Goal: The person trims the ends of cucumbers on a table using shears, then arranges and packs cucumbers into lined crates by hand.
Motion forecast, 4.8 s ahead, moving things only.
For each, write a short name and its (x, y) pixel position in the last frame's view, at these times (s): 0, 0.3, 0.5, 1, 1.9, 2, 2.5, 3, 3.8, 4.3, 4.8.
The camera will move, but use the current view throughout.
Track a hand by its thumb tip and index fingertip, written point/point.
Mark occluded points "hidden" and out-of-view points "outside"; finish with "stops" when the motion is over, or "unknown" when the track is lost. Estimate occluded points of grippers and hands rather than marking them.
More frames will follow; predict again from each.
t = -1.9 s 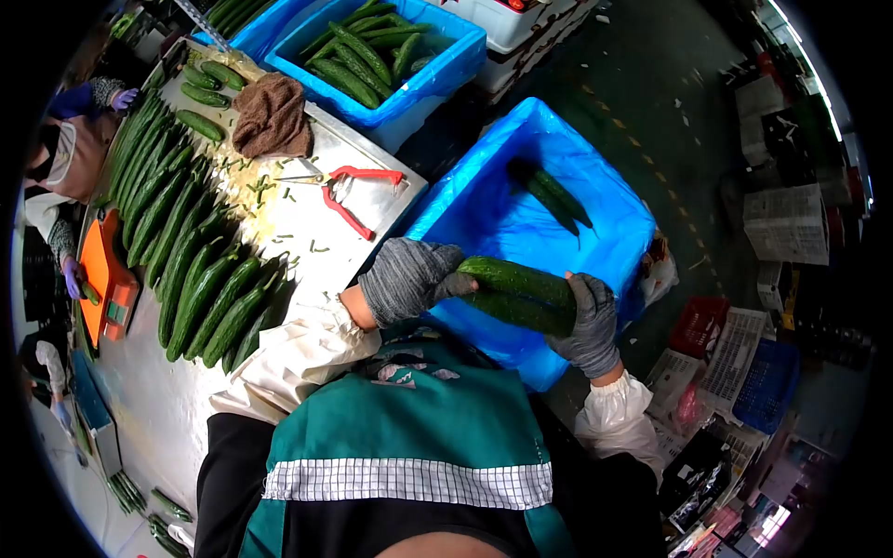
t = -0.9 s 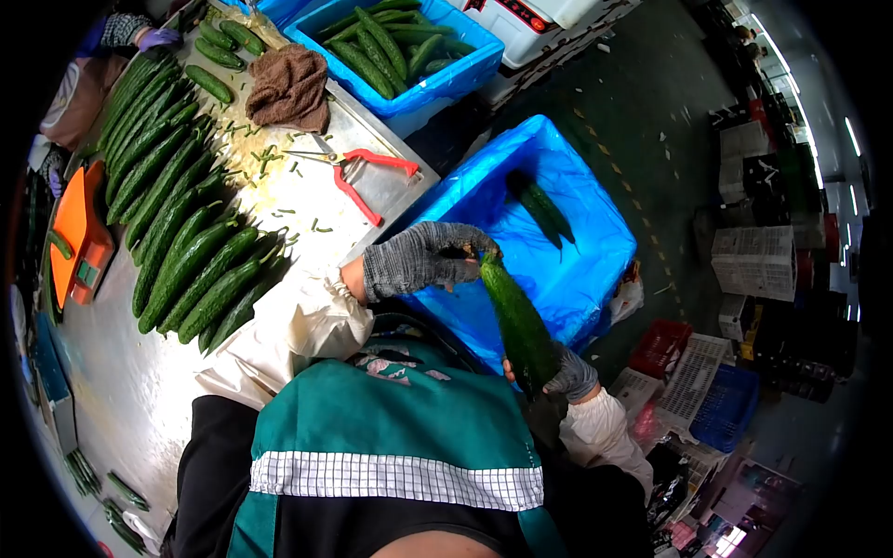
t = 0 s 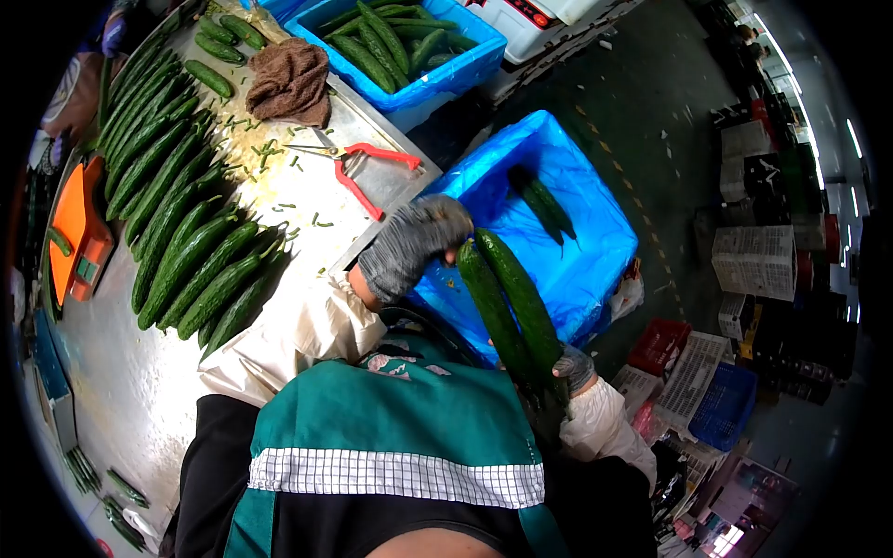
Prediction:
pair of green cucumbers: (511, 310) (498, 298) (472, 299) (285, 292) (163, 192) (158, 214) stops
pair of green cucumbers: (541, 201) (541, 201) (541, 201) (541, 201) (541, 201) (541, 201) (541, 201) (537, 201) (574, 241) (566, 299) (571, 297)
left hand: (465, 227)/(466, 229) (409, 216)/(403, 210) (418, 311)/(470, 298) (246, 284)/(222, 256) (145, 250)/(134, 200) (140, 257)/(132, 216) (129, 256)/(126, 209) (139, 225)/(129, 182) (414, 251)/(454, 213) (523, 241)/(552, 226) (502, 233)/(481, 209)
right hand: (557, 375)/(504, 344) (537, 379)/(505, 337) (488, 367)/(474, 311) (309, 348)/(282, 273) (534, 261)/(531, 259) (542, 269)/(539, 266) (543, 241)/(564, 221) (547, 237)/(562, 223) (607, 286)/(619, 252) (605, 342)/(624, 299) (611, 346)/(637, 308)

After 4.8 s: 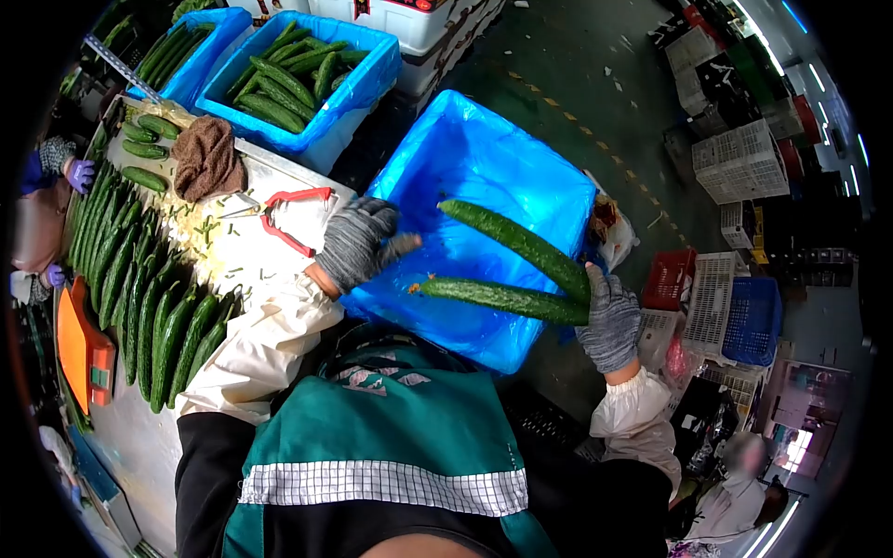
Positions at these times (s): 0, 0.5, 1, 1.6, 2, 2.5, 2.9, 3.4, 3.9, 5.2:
red-handled shears: (272, 211) (272, 211) (272, 211) (272, 211) (272, 211) (272, 211) (272, 211) (277, 212) (278, 210) (178, 242)
pair of green cucumbers: (513, 272) (509, 272) (505, 281) (510, 281) (414, 286) (188, 340) (166, 336) (161, 327) stops
left hand: (412, 233)/(388, 217) (427, 295)/(420, 281) (424, 249)/(413, 278) (419, 240)/(410, 233) (395, 307)/(431, 273) (176, 386)/(132, 329) (161, 380)/(122, 346) (162, 375)/(125, 340) (131, 344)/(104, 325) (123, 322)/(115, 309)
right hand: (580, 308)/(591, 261) (559, 314)/(574, 277) (547, 338)/(556, 300) (529, 357)/(532, 347) (479, 324)/(475, 283) (203, 336)/(164, 303) (145, 320)/(133, 315) (279, 246)/(281, 210) (297, 236)/(281, 203) (180, 251)/(182, 236)

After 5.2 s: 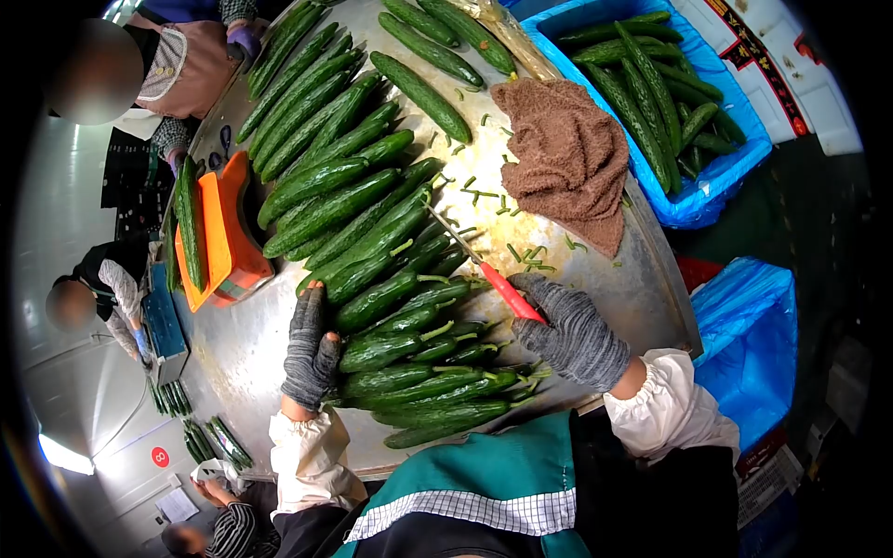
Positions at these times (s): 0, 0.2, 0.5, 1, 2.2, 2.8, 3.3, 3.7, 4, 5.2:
red-handled shears: (491, 273) (489, 273) (487, 275) (497, 255) (524, 267) (509, 246) (507, 252) (528, 327) (500, 328) (530, 328)
right hand: (514, 323)/(514, 284) (515, 325)/(514, 286) (508, 328)/(510, 285) (517, 303)/(521, 263) (556, 297)/(540, 287) (532, 255)/(526, 268) (518, 273)/(517, 276) (569, 391)/(561, 334) (537, 384)/(530, 336) (545, 388)/(550, 342)

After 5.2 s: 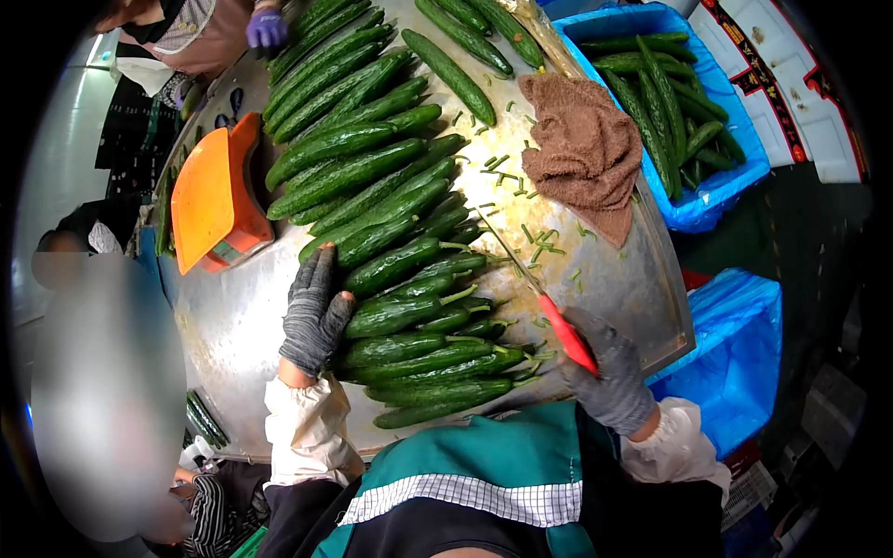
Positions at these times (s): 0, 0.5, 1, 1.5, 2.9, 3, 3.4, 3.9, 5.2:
red-handled shears: (546, 303) (524, 334) (508, 328) (504, 318) (520, 289) (519, 288) (531, 291) (545, 301) (563, 321)
right hand: (561, 360)/(567, 314) (546, 388)/(547, 344) (527, 377)/(531, 334) (516, 370)/(520, 330) (532, 336)/(534, 308) (530, 334)/(532, 307) (543, 339)/(546, 304) (570, 334)/(554, 320) (579, 371)/(573, 343)

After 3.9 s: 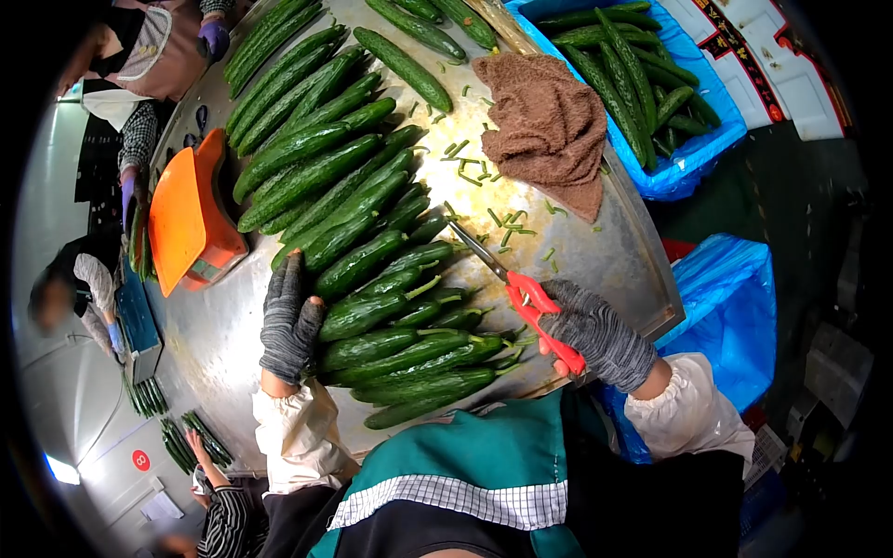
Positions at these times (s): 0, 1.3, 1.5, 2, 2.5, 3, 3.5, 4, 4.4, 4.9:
red-handled shears: (515, 285) (536, 304) (540, 345) (517, 333) (511, 328) (519, 335) (520, 327) (511, 324) (502, 320) (536, 358)
right hand: (543, 317)/(528, 303) (556, 355)/(549, 326) (569, 388)/(554, 356) (535, 383)/(530, 349) (525, 378)/(530, 343) (532, 383)/(539, 339) (531, 374)/(532, 342) (520, 369)/(525, 338) (510, 366)/(517, 334) (553, 408)/(556, 371)

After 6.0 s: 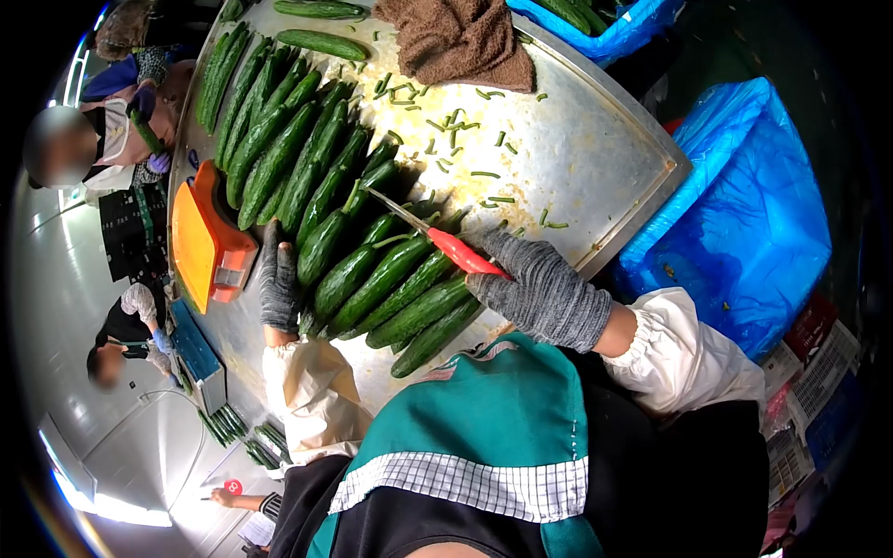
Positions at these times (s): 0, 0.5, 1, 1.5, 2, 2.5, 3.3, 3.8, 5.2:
red-handled shears: (437, 237) (476, 283) (429, 279) (450, 266) (470, 286) (456, 283) (458, 344) (448, 326) (500, 263)
right hand: (470, 284)/(475, 246) (522, 345)/(517, 277) (470, 339)/(468, 277) (482, 334)/(485, 278) (496, 338)/(502, 294) (478, 338)/(490, 289) (485, 405)/(490, 353) (476, 385)/(479, 335) (532, 314)/(535, 269)

